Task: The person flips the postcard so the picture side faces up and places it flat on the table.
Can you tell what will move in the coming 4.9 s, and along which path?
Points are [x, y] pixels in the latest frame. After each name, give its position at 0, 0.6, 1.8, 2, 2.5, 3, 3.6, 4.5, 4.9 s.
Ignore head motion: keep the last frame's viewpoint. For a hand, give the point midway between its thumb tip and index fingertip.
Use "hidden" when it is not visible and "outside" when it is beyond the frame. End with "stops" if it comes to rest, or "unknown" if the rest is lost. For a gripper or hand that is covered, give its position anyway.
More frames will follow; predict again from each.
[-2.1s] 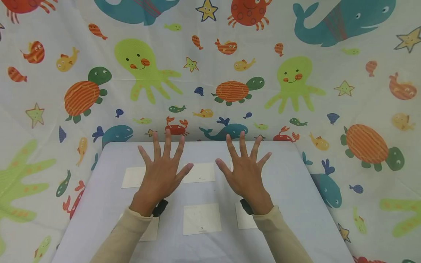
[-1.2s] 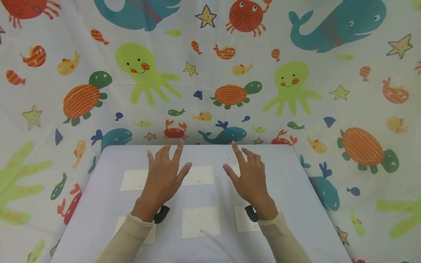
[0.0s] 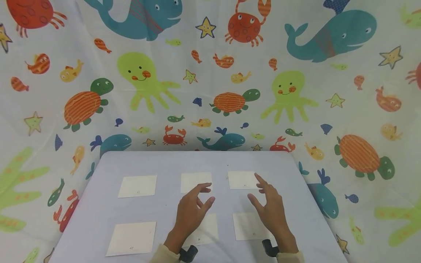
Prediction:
left hand: [209, 192] [224, 211] [232, 224] stops
right hand: [249, 186] [257, 202] [261, 224] [260, 223] [262, 225] [263, 224] [263, 224] [266, 225] [267, 226]

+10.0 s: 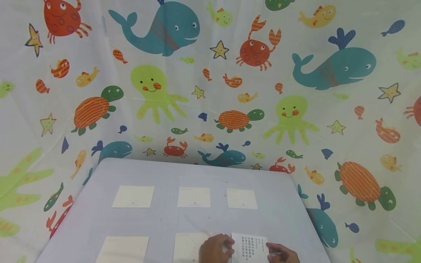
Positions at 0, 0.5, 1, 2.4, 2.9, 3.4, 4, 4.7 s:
left hand: [230, 249] [231, 250] [231, 250] [226, 249] [217, 250] [205, 250] [191, 246] [182, 249]
right hand: [262, 254] [262, 254] [262, 254] [258, 249] [250, 245] [242, 242] [234, 242] [220, 245]

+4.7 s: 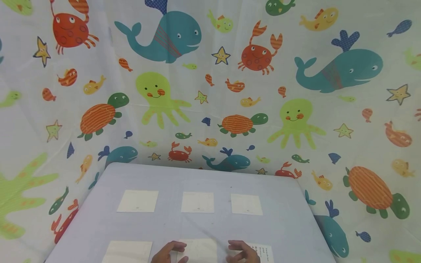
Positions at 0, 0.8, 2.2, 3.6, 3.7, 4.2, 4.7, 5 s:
left hand: [184, 255] [175, 259] unknown
right hand: [223, 252] [213, 259] stops

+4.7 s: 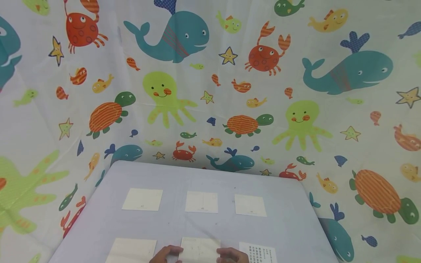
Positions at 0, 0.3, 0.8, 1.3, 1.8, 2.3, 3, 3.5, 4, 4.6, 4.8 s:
right hand: [214, 258] [215, 258] [216, 256] [218, 256] [220, 256] [219, 254] [218, 254] [219, 251] [217, 251] [214, 254] [213, 253]

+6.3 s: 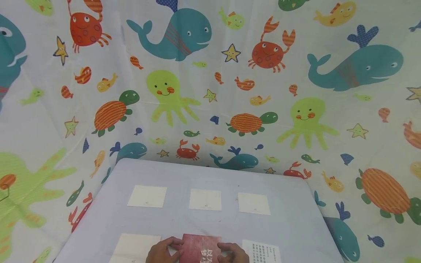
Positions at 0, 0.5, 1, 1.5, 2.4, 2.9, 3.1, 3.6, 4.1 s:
left hand: [179, 250] [179, 250] [179, 249] [176, 248] [165, 246] [155, 244] [150, 245] [142, 245] [133, 244]
right hand: [213, 254] [210, 255] [212, 255] [211, 249] [190, 249] [179, 247] [176, 249] [168, 252] [163, 254]

